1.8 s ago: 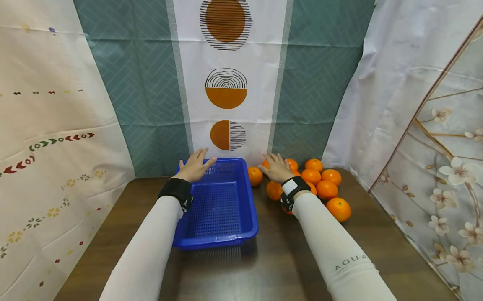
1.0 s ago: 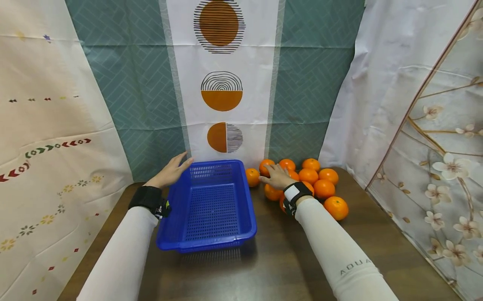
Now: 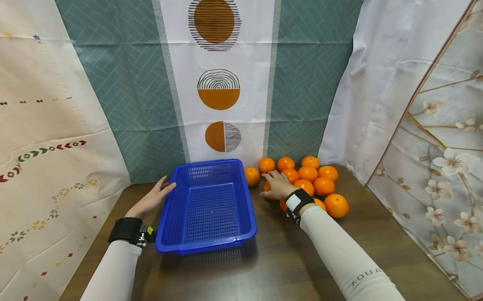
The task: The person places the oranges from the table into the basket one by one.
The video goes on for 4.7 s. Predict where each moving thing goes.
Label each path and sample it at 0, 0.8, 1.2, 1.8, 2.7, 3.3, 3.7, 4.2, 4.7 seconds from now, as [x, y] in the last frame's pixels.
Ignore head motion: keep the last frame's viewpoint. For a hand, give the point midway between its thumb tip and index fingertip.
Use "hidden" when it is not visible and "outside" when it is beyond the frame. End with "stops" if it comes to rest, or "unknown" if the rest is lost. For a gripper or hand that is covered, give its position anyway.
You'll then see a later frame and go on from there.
orange: [271, 190] [270, 188] [271, 188] [271, 188] [268, 177] [252, 163] [238, 155] [213, 160] [202, 170]
left hand: [166, 180] [171, 194] stops
right hand: [259, 184] [261, 189] [262, 190] [265, 190] [261, 179] [247, 164] [231, 156] [206, 161] [195, 171]

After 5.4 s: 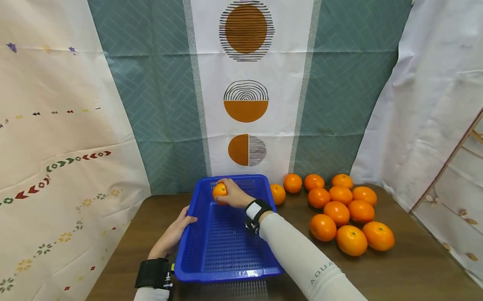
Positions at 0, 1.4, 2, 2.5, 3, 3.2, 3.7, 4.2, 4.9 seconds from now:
right hand: [214, 191] [210, 200] [212, 197] [215, 183] [227, 167] [238, 160] [264, 155] [281, 163] [271, 186]

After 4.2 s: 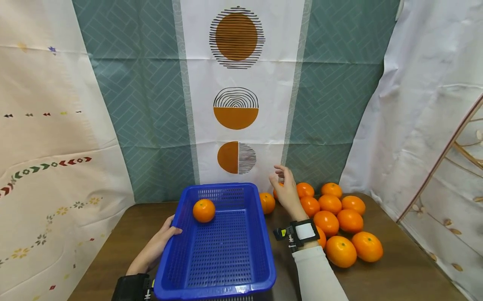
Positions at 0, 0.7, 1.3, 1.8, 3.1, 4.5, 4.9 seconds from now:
orange: [266, 202] [266, 202] [264, 200] [265, 203] [268, 197] [267, 187] [258, 178]
right hand: [270, 171] [260, 194] [257, 200] [256, 204] [262, 197] [263, 186] [253, 175]

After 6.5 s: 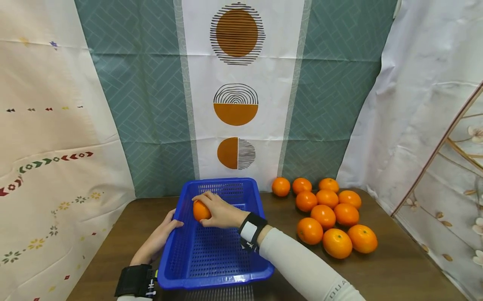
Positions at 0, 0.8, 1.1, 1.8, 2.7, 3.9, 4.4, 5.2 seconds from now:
orange: [202, 210] [201, 224] stops
right hand: [194, 212] [192, 228] [192, 228] [192, 227] [192, 210] [240, 161] [269, 163] [274, 175]

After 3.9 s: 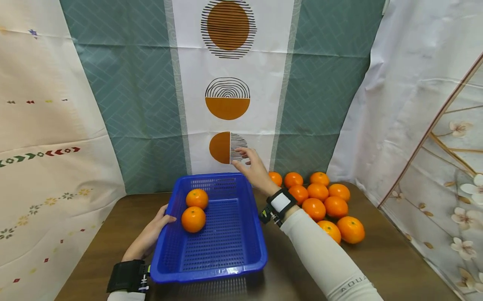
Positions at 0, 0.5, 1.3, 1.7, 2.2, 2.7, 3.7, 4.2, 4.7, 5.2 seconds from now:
orange: [274, 181] [274, 181] [274, 181] [271, 181] [272, 179] [270, 180] [268, 178] [269, 175] [270, 173] [254, 165]
right hand: [232, 156] [261, 157] [266, 170] [268, 174] [266, 176] [264, 182] [261, 180] [261, 172] [263, 169] [246, 161]

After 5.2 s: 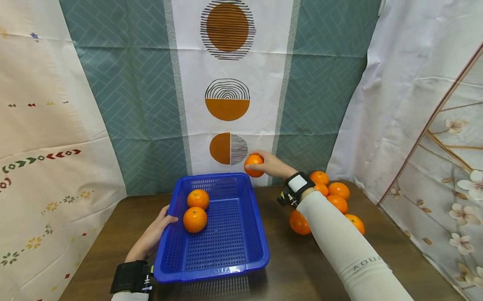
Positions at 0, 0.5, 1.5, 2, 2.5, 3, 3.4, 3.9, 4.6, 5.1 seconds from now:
orange: [254, 166] [242, 164] [221, 182] [220, 193] [220, 199] stops
right hand: [246, 162] [235, 159] [212, 180] [212, 192] [212, 203] [210, 200] [211, 199] [207, 195] [212, 171] [231, 156]

